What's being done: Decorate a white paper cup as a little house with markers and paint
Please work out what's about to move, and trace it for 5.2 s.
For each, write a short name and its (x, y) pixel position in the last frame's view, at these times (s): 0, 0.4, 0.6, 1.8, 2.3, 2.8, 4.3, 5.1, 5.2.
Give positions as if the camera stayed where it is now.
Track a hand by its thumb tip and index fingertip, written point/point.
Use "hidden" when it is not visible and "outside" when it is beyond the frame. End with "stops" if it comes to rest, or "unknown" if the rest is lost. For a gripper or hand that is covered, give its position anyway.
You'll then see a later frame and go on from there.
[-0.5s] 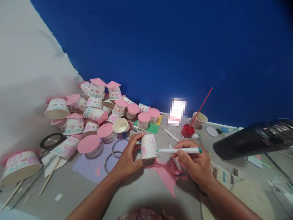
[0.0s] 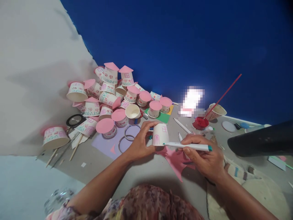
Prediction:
white marker with teal end: (188, 146) (187, 147) (187, 148) (192, 147) (189, 147) (194, 144) (200, 148) (204, 145) (203, 144)
left hand: (162, 147)/(160, 125) (162, 148)/(162, 126) (160, 147)/(162, 126) (162, 148)/(159, 124) (162, 149)/(162, 127) (162, 148)/(160, 123) (166, 150)/(158, 125) stops
right hand: (182, 145)/(181, 147) (181, 146)/(180, 148) (181, 147)/(181, 149) (185, 145)/(185, 146) (184, 146)/(182, 147) (187, 142)/(185, 144) (193, 146)/(192, 148) (195, 143)/(193, 143) (195, 143)/(193, 143)

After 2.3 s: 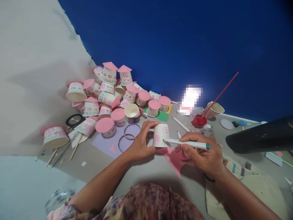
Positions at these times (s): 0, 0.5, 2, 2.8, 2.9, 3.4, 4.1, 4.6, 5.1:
white marker with teal end: (187, 144) (192, 141) (198, 145) (201, 142) (200, 141) (187, 129) (217, 147) (203, 152) (210, 152)
left hand: (161, 147)/(161, 125) (161, 146)/(159, 121) (165, 148)/(157, 124) (167, 149)/(155, 123) (167, 148)/(155, 123) (170, 160)/(162, 127) (162, 149)/(165, 123) (162, 150)/(164, 123) (164, 148)/(161, 120)
right hand: (182, 143)/(180, 144) (186, 139)/(184, 141) (191, 143)/(190, 144) (193, 140)/(191, 140) (193, 140)/(191, 140) (172, 149)/(178, 125) (203, 145)/(198, 141) (195, 152)/(188, 153) (205, 153)/(194, 152)

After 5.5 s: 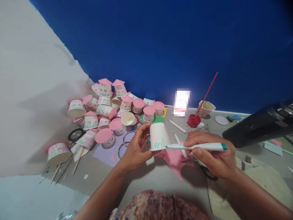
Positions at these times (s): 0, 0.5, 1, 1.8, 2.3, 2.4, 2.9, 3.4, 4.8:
left hand: (160, 151)/(152, 126) (162, 150)/(153, 126) (162, 152)/(151, 125) (160, 155)/(151, 126) (161, 156)/(153, 126) (161, 156)/(153, 126) (163, 158)/(154, 128) (161, 157)/(152, 127) (153, 150)/(147, 125)
right hand: (193, 148)/(184, 147) (194, 146)/(186, 146) (194, 144)/(188, 143) (196, 143)/(187, 142) (196, 144)/(187, 144) (195, 145)/(186, 143) (195, 148)/(184, 147) (194, 145)/(185, 143) (186, 144)/(183, 144)

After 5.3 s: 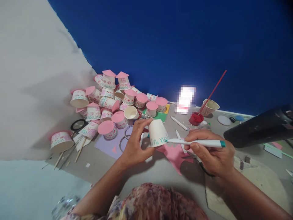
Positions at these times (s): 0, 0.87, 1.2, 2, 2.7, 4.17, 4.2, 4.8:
white marker with teal end: (196, 142) (195, 141) (182, 129) (188, 128) (180, 146) (192, 144) stops
left hand: (157, 144)/(154, 120) (160, 146)/(159, 123) (166, 149)/(160, 118) (157, 144)/(156, 120) (155, 143)/(157, 121) stops
right hand: (189, 142)/(185, 143) (187, 142)/(182, 138) (168, 150)/(169, 127) (180, 137)/(180, 124) (174, 148)/(167, 146) (183, 144)/(178, 145) stops

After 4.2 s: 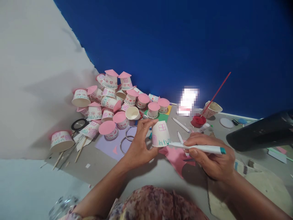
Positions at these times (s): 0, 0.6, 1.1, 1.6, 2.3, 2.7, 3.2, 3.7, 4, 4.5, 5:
white paper cup with house drawings: (161, 134) (163, 135) (162, 136) (146, 141) (156, 146) (180, 129) (186, 135) (170, 134) (170, 133) (169, 134) (169, 136)
white marker with teal end: (197, 147) (198, 149) (198, 148) (198, 144) (220, 161) (231, 131) (211, 127) (231, 143) (215, 147) (217, 147) (208, 150)
left hand: (155, 144)/(160, 122) (157, 145)/(161, 123) (157, 145)/(161, 123) (143, 155)/(141, 131) (157, 166)/(147, 131) (169, 143)/(181, 113) (177, 151)/(185, 117) (169, 147)/(163, 121) (169, 147)/(162, 121) (167, 145)/(164, 123) (165, 148)/(165, 124)
right hand: (188, 146)/(184, 147) (188, 148)/(182, 148) (189, 147)/(184, 148) (189, 144)/(185, 141) (201, 154)/(200, 156) (209, 134)/(209, 119) (189, 155)/(192, 120) (219, 144)/(207, 139) (201, 147)/(194, 144) (207, 147)/(197, 146) (195, 149)/(190, 150)

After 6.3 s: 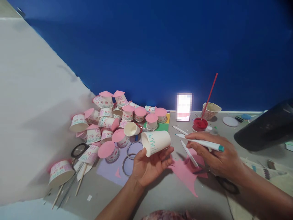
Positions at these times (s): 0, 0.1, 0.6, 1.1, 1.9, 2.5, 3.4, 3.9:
white paper cup with house drawings: (156, 142) (156, 144) (163, 143) (169, 149) (161, 143) (160, 141) (161, 153) (161, 154)
white marker with pink end: (190, 155) (190, 155) (190, 155) (190, 155) (190, 155) (191, 156) (190, 152) (188, 164)
white marker with teal end: (201, 142) (197, 138) (197, 135) (182, 142) (204, 148) hidden hidden hidden
left hand: (147, 149)/(160, 142) (150, 153)/(159, 139) (154, 149)/(168, 145) (171, 171)/(161, 133) (161, 151)/(154, 133) (161, 151)/(152, 132) (167, 161)/(160, 136) (170, 163)/(160, 137)
right hand: (190, 141)/(186, 139) (190, 139)/(184, 136) (188, 137)/(183, 131) (179, 161)/(171, 139) (215, 160)/(197, 151) (191, 156)/(190, 156) (185, 153)/(183, 156) (181, 163)/(178, 167)

